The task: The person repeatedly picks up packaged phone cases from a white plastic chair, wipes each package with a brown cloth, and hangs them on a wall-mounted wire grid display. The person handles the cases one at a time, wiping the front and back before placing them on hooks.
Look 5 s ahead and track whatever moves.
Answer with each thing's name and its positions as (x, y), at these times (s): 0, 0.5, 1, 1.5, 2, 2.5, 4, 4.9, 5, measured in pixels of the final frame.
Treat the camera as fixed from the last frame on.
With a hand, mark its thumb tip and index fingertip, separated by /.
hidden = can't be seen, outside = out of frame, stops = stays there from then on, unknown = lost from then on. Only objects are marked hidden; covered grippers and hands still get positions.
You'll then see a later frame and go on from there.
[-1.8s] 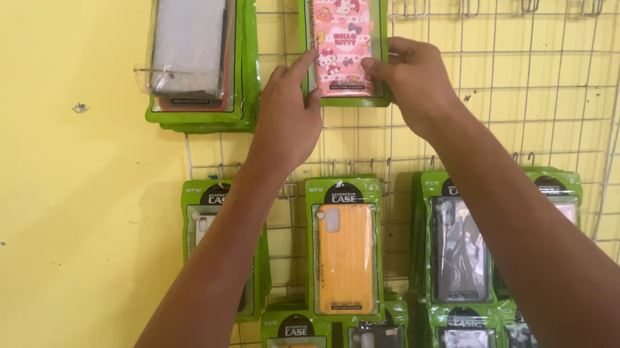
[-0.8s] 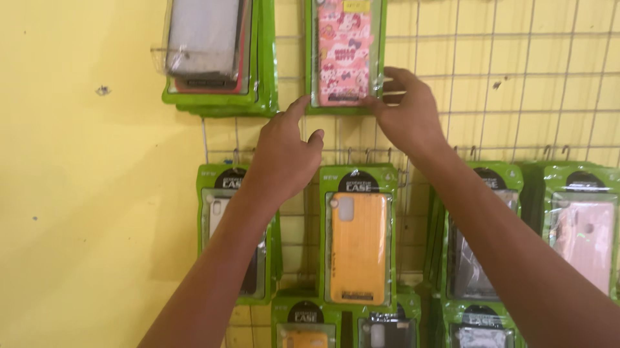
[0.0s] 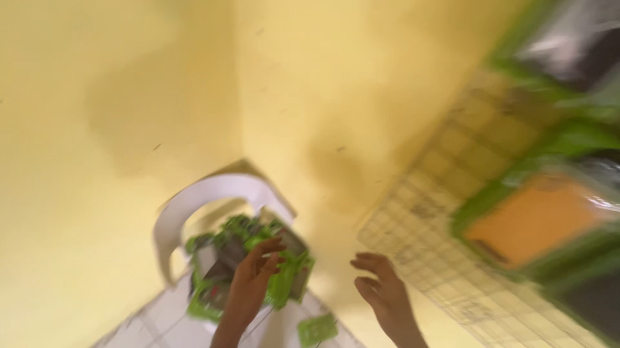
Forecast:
brown cloth: (230, 254) (230, 254) (237, 257) (245, 245) (268, 282) (263, 272) (264, 221) (268, 150) (227, 130)
clear black-edged phone case in green package: (204, 263) (204, 263) (204, 263) (204, 263) (207, 260) (214, 259) (231, 191) (231, 215) (230, 213)
left hand: (275, 255)/(280, 240) (217, 298)/(216, 293) (242, 268)/(242, 276) (239, 262)/(238, 260) (211, 269)/(192, 272) (215, 265)/(206, 264) (202, 189)/(214, 191) (203, 199)/(213, 202) (205, 200)/(213, 205)
right hand: (359, 282)/(358, 262) (274, 315)/(270, 317) (264, 317)/(261, 325) (261, 256)/(248, 265) (277, 286)/(277, 293) (275, 276)/(272, 281) (268, 214)/(260, 214) (250, 169)/(261, 155) (222, 165)/(231, 138)

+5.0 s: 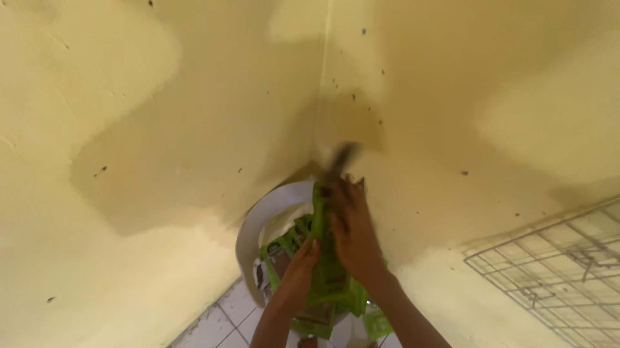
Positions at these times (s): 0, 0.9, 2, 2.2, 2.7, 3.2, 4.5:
brown cloth: (338, 174) (292, 267) (298, 241) (302, 233) (336, 233) (280, 282) (300, 247)
clear black-edged phone case in green package: (327, 246) (288, 213) (314, 261) (308, 276) (287, 268) (260, 252) (353, 260)
left hand: (310, 244)/(311, 239) (265, 215)/(285, 204) (299, 260)/(307, 246) (301, 256)/(306, 244) (265, 266)/(274, 258) (240, 259)/(247, 253) (345, 271)/(345, 253)
right hand: (340, 219)/(347, 186) (318, 303)/(301, 272) (315, 261)/(301, 225) (324, 244)/(319, 212) (341, 237)/(342, 232) (304, 316)/(288, 296) (360, 282)/(365, 270)

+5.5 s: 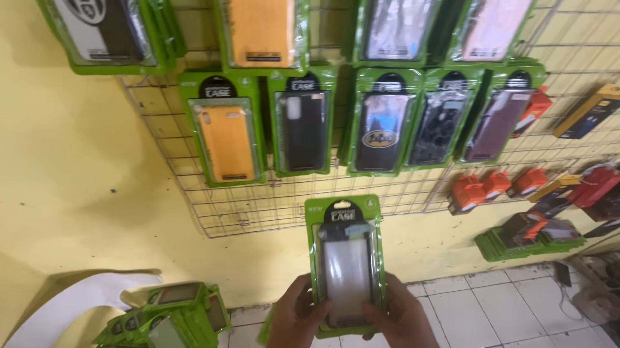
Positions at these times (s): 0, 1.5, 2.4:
clear black-edged phone case in green package: (346, 267) hidden outside
left hand: (329, 306)/(325, 279) outside outside
right hand: (367, 309)/(367, 273) outside outside

